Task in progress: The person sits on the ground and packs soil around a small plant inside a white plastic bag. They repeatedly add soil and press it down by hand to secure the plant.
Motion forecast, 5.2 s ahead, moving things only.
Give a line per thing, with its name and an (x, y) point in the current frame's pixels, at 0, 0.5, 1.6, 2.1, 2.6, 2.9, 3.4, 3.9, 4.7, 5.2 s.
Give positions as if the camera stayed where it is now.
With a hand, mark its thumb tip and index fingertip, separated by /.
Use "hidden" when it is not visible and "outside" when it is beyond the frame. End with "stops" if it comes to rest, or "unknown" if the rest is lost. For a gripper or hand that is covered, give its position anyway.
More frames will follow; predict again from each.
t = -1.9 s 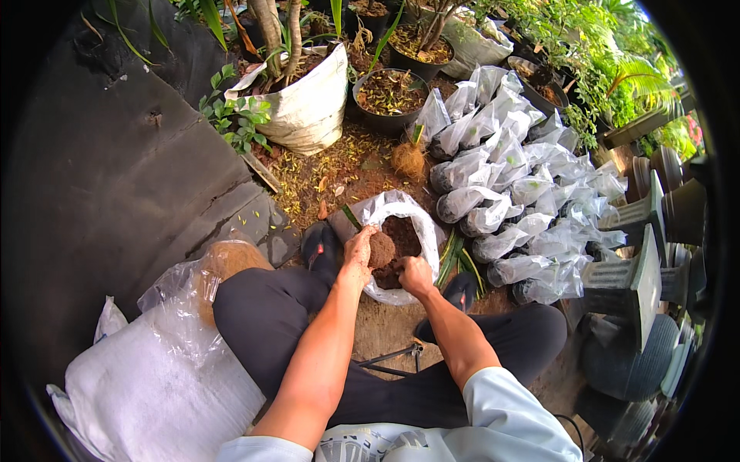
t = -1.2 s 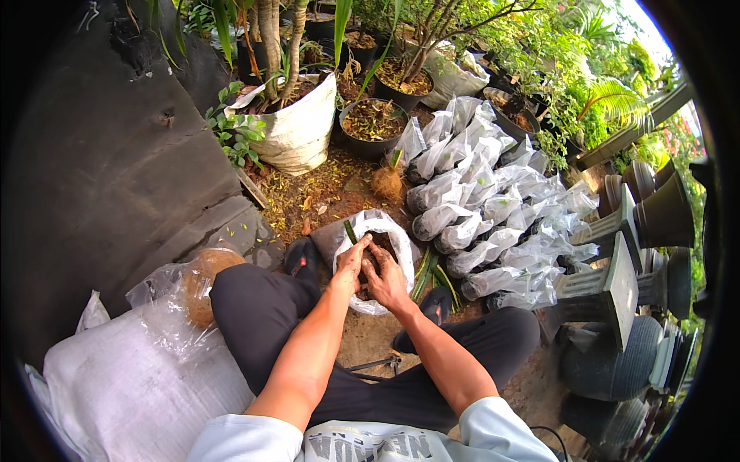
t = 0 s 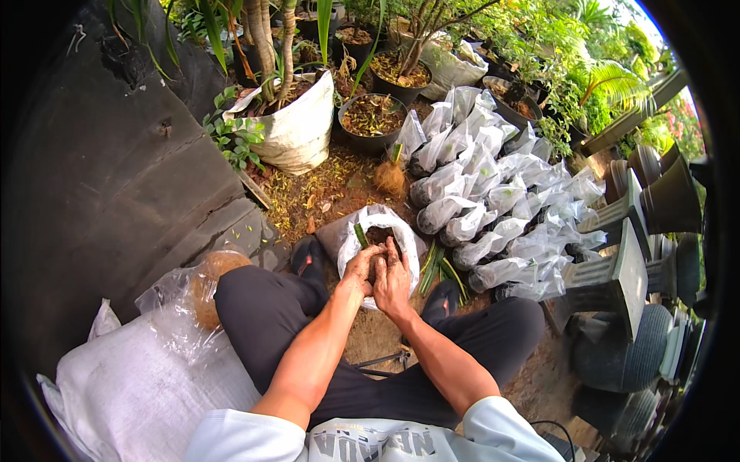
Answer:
soil ball with green leaf cutting: (376, 266) (373, 264) (382, 257) (375, 256) (381, 254) (380, 254) (355, 260) (362, 266) (377, 259) (380, 255)
left hand: (380, 246)/(386, 249) (372, 237)/(379, 248) (382, 237)/(388, 240) (366, 227)/(382, 238) (373, 227)/(390, 235) (368, 223)/(386, 234) (352, 233)/(353, 246) (362, 239)/(363, 247) (375, 229)/(384, 242) (381, 237)/(380, 236)
right hand: (382, 259)/(390, 241) (380, 256)/(379, 247) (398, 242)/(389, 235) (390, 244)/(384, 236) (393, 241)/(393, 230) (389, 243)/(387, 238) (383, 264)/(389, 254) (382, 268)/(381, 262) (377, 259)/(381, 240) (393, 242)/(382, 238)

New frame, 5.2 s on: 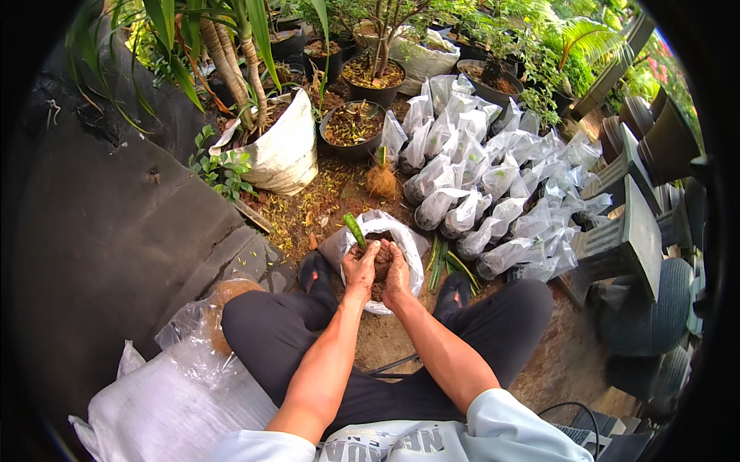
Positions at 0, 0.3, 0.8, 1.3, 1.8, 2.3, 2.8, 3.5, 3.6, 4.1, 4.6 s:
right hand: (390, 245)/(379, 243) (389, 248)/(375, 244) (390, 244)/(373, 242) (395, 244)/(387, 235) (388, 251)/(380, 248) (371, 252)/(380, 234) (390, 255)/(388, 245) (380, 249)/(378, 238) (380, 253)/(378, 243) (377, 256)/(376, 245) (374, 257)/(374, 244)

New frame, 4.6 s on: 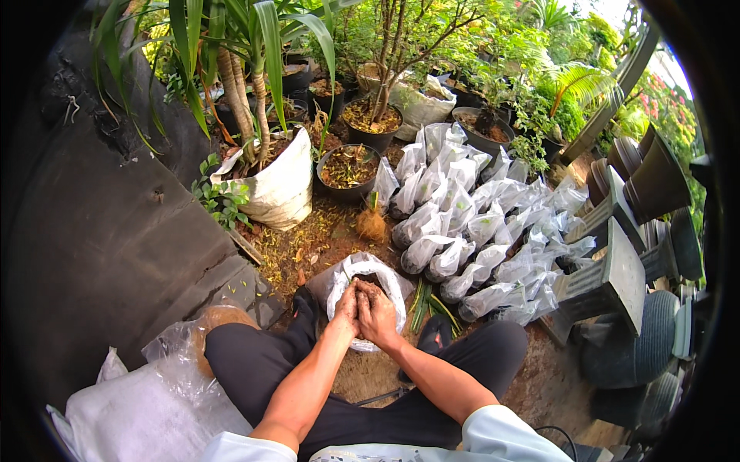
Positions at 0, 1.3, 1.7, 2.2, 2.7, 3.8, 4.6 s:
soil ball with green leaf cutting: (363, 301) (365, 307) (366, 304) (360, 308) (377, 303) (361, 299) (380, 304)
left hand: (353, 276)/(362, 285) (358, 280)/(366, 283) (358, 278)/(366, 282) (351, 280)/(364, 284) (372, 273)/(381, 279) (351, 276)/(366, 276) (374, 281)/(381, 285)
right hand: (360, 297)/(360, 285) (367, 290)/(365, 291) (367, 294)/(363, 290) (363, 292)/(360, 287) (383, 288)/(377, 285) (364, 286)/(363, 281) (380, 297)/(378, 291)

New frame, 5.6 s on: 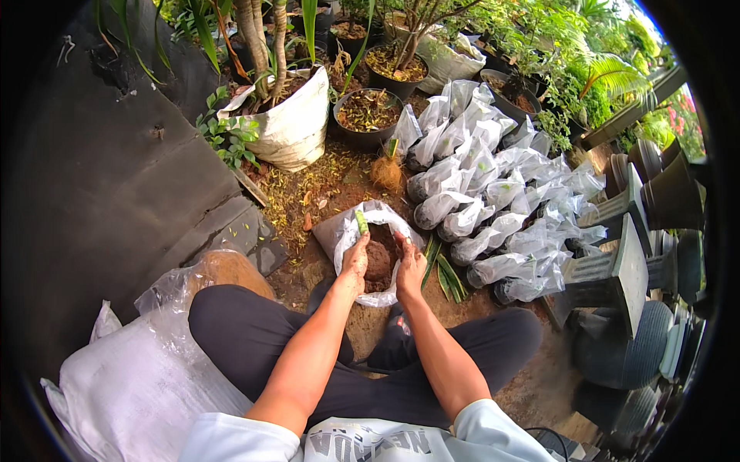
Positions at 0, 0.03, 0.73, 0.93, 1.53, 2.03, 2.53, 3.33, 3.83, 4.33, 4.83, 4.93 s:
soil ball with green leaf cutting: (376, 259) (373, 259) (354, 269) (356, 269) (376, 262) stops
left hand: (366, 233)/(373, 242) (361, 233)/(365, 240) (349, 243)/(346, 246) (353, 245)/(352, 250) (375, 236)/(384, 241) (379, 241)/(385, 247) (385, 240)/(392, 248) (377, 237)/(386, 245) (377, 245)/(385, 250) (375, 234)/(387, 240) stops
right hand: (400, 243)/(394, 240) (402, 241)/(397, 239) (378, 269)/(379, 261) (382, 256)/(382, 249) (382, 247)/(377, 240) (384, 256)/(385, 247) (388, 254)/(388, 246) (382, 252)/(385, 244) (385, 257)/(383, 251) (378, 258)/(383, 241) (391, 250)/(387, 241) (393, 252)/(391, 242)

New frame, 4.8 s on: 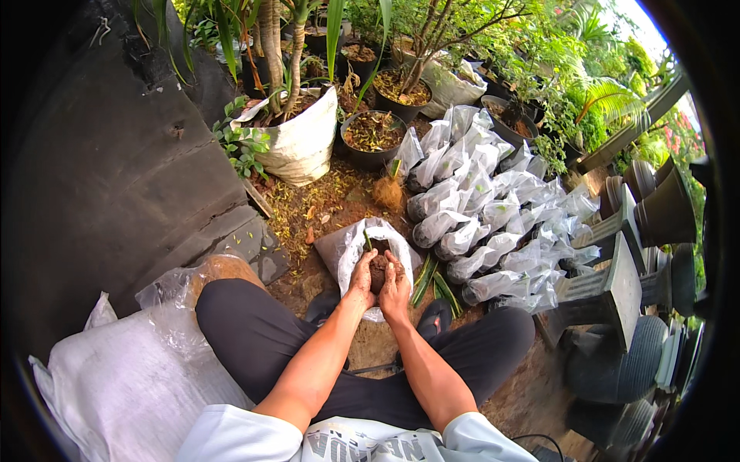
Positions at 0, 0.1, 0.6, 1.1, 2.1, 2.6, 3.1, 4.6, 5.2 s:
right hand: (391, 263)/(387, 254) (393, 265)/(391, 256) (371, 275)/(372, 264) (370, 273)/(371, 264) (402, 264)/(398, 253) (381, 267)/(385, 256) (392, 261)/(382, 254) (394, 260)/(386, 255) (383, 265)/(377, 259)

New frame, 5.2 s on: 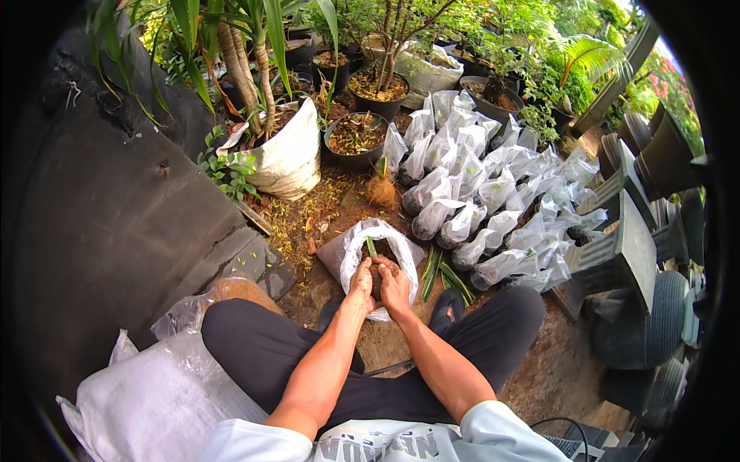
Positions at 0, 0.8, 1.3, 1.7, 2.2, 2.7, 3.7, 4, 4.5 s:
right hand: (382, 264)/(376, 259) (375, 276)/(371, 269) (370, 275)/(370, 265) (386, 263)/(382, 258) (371, 272)/(370, 265) (386, 269)/(382, 263) (387, 275)/(385, 269) (392, 262)/(391, 255) (381, 279)/(379, 274)

